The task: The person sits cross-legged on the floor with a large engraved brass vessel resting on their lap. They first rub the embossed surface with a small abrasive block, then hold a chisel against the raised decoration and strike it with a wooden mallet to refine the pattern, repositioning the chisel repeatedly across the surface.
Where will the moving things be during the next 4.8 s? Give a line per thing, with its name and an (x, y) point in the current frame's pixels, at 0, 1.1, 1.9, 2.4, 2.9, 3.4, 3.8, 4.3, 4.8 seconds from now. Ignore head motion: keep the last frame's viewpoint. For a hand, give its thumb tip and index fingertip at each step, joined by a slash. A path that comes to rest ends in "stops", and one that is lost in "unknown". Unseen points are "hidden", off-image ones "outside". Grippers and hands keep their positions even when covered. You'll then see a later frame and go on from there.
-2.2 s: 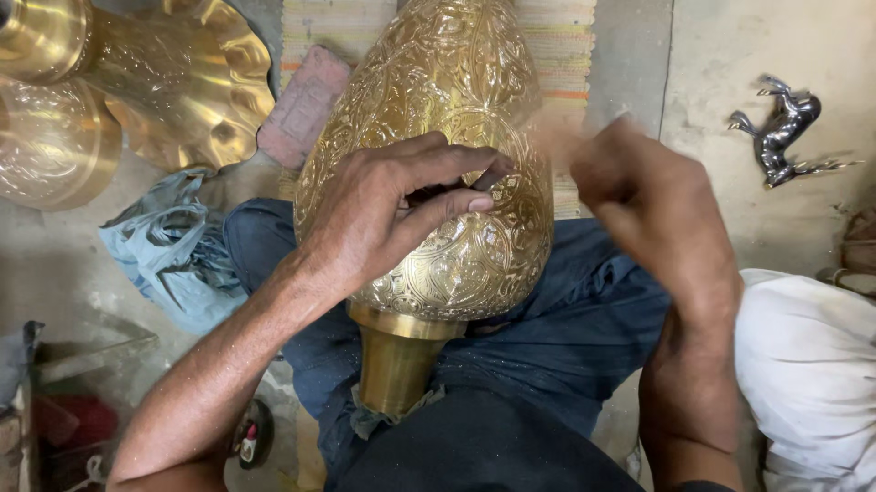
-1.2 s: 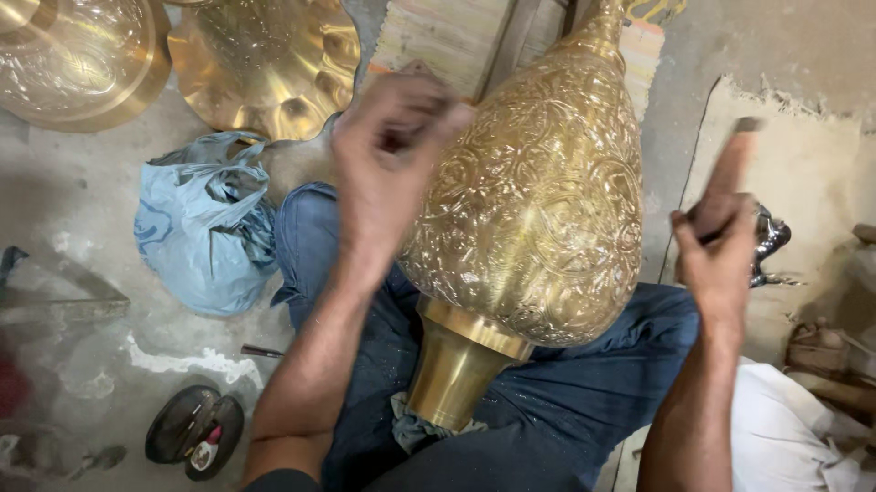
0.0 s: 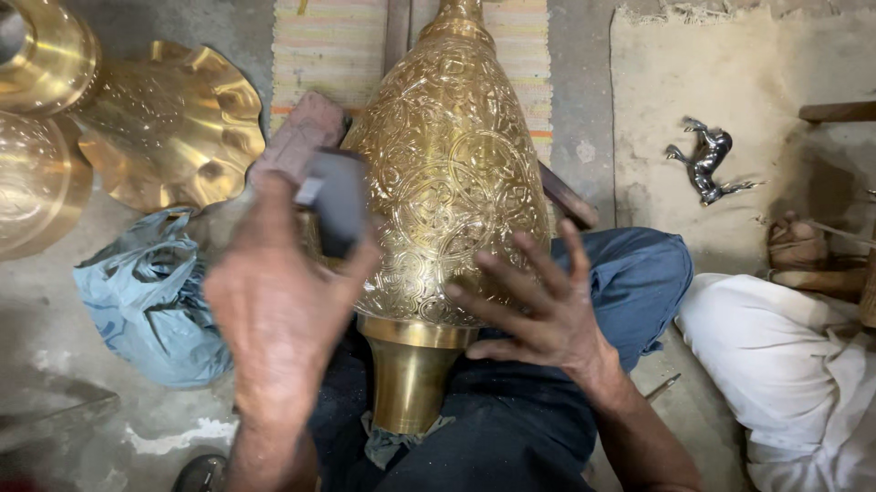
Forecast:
small steel chisel: hidden (416, 209) (410, 205) (394, 235) (413, 232) hidden hidden hidden hidden
grey sharpening stone: (337, 200) (444, 240) (444, 240) (449, 215) (450, 207) (445, 211) stops
left hand: (364, 214)/(299, 195) (430, 222)/(423, 194) (424, 214)/(419, 188) (395, 243)/(402, 215) (408, 261)/(415, 221) (407, 282)/(410, 234) (406, 264)/(412, 227) (419, 268)/(426, 217) (408, 257)/(414, 210)
right hand: (467, 343)/(455, 280) (453, 200)/(450, 178) (446, 200)/(445, 178) (415, 270)/(464, 151) (428, 268)/(476, 145) (426, 267)/(465, 153) (426, 267)/(463, 151) (425, 270)/(456, 157) (424, 266)/(458, 156)

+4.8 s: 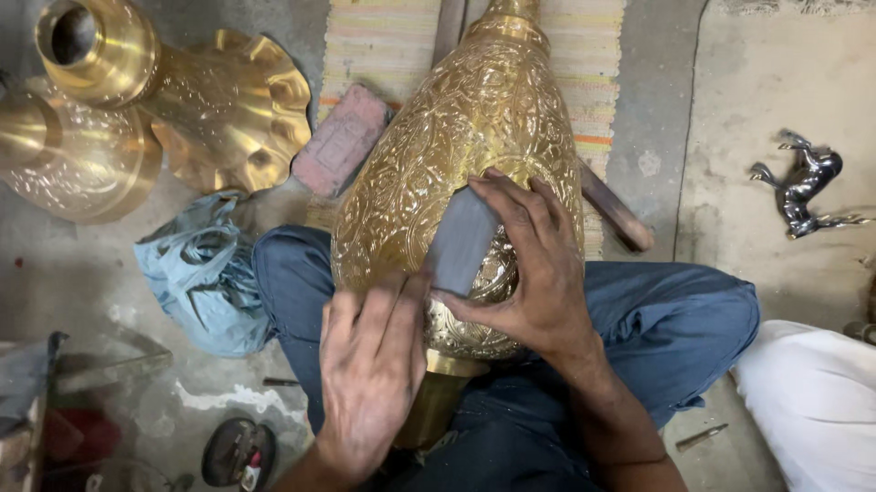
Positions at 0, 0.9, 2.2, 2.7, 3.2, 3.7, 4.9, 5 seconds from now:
left hand: (417, 288)/(425, 243) (406, 295)/(413, 260) (412, 293)/(422, 252) (418, 295)/(428, 251) (411, 291)/(420, 255) (416, 295)/(426, 255) (415, 304)/(424, 261) (417, 297)/(426, 250)
right hand: (438, 294)/(482, 184) (433, 307)/(477, 189) stops

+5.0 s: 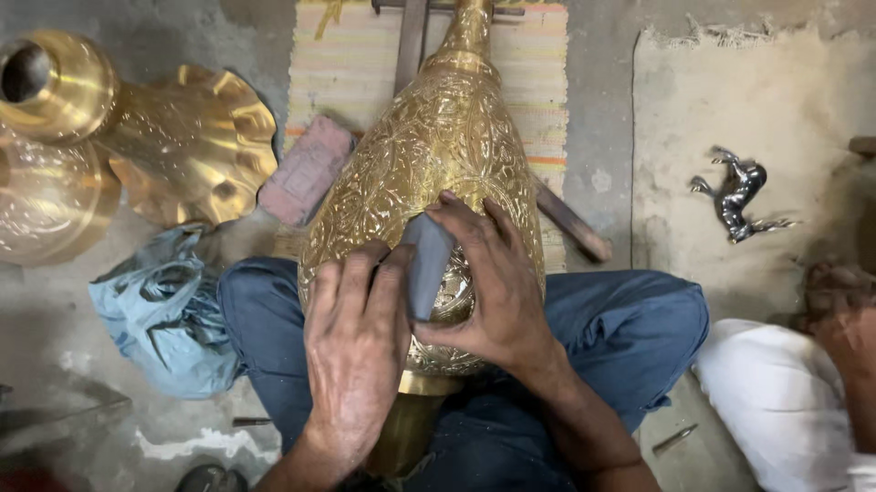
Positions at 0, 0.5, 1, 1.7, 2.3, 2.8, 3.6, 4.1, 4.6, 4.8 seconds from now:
left hand: (391, 314)/(399, 267) (386, 319)/(391, 272) (390, 314)/(398, 262) (389, 306)/(397, 252) (381, 310)/(389, 265) (382, 318)/(391, 267) (377, 316)/(382, 265) (387, 312)/(386, 254) (380, 326)/(384, 258) (394, 311)/(390, 250)

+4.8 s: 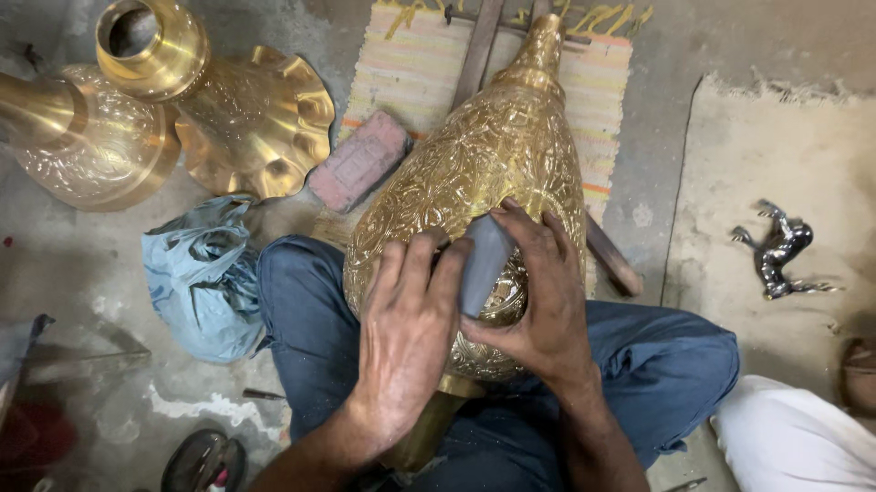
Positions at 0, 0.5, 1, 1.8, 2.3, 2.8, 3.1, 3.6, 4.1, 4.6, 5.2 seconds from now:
grey sharpening stone: (483, 265) (476, 266) (478, 264) (481, 265) (477, 266) (476, 266) (476, 267) (478, 267) (466, 290) stops
left hand: (446, 308)/(455, 248) (438, 315)/(452, 252) (455, 362)/(448, 262) (441, 304)/(450, 249) (432, 320)/(444, 264) (432, 314)/(448, 258) (425, 312)/(440, 267) (429, 298)/(448, 248) (414, 337)/(428, 290) (422, 332)/(438, 282) (419, 337)/(438, 283)
right hand: (456, 315)/(500, 216) (455, 315)/(501, 215) (454, 314)/(500, 214) (454, 314)/(499, 212) (451, 316)/(501, 212) (448, 319)/(500, 212) (443, 318)/(502, 212) (447, 319)/(498, 213) (434, 335)/(490, 236) stops

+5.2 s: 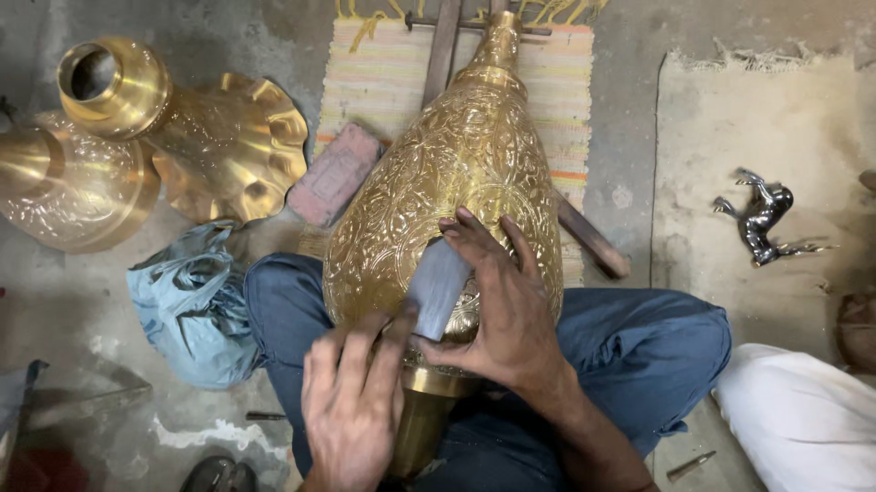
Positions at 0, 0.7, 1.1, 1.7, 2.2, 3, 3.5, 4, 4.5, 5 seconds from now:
small steel chisel: hidden hidden hidden (460, 236) (468, 228) (484, 162) (479, 167) (483, 168) (489, 168) (492, 168)
left hand: (399, 341)/(409, 287) (407, 335)/(415, 274) (409, 290)/(420, 249) (459, 248)/(461, 230) (458, 236)/(462, 216) (484, 173)/(491, 154) stops
right hand: (414, 339)/(451, 235) (416, 343)/(453, 235) (413, 351)/(465, 218) (485, 247)/(489, 218) (488, 246)/(496, 224) (520, 170)/(513, 157) stops

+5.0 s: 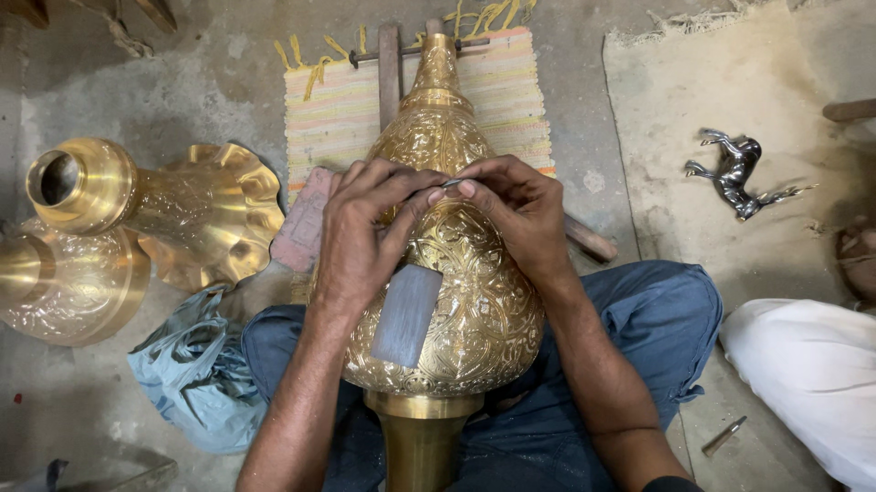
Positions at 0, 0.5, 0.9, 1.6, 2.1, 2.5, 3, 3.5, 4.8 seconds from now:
small steel chisel: (441, 186) (369, 312) (378, 320) (382, 311) (381, 327) (393, 304) (381, 328) (380, 322) (378, 335)
left hand: (434, 199)/(436, 175) (357, 339)/(358, 306) (378, 354)/(373, 316) (382, 358)/(377, 318) (384, 356)/(377, 314) (390, 362)/(383, 325) (383, 359)/(377, 314) (381, 350)/(373, 315) (372, 359)/(369, 322)
right hand: (467, 188)/(464, 173) (411, 376)/(410, 242) (393, 359)/(405, 250) (396, 363)/(403, 253) (391, 363)/(401, 252) (396, 362)/(401, 254) (393, 363)/(403, 253) (392, 367)/(403, 257) (392, 370)/(403, 258)

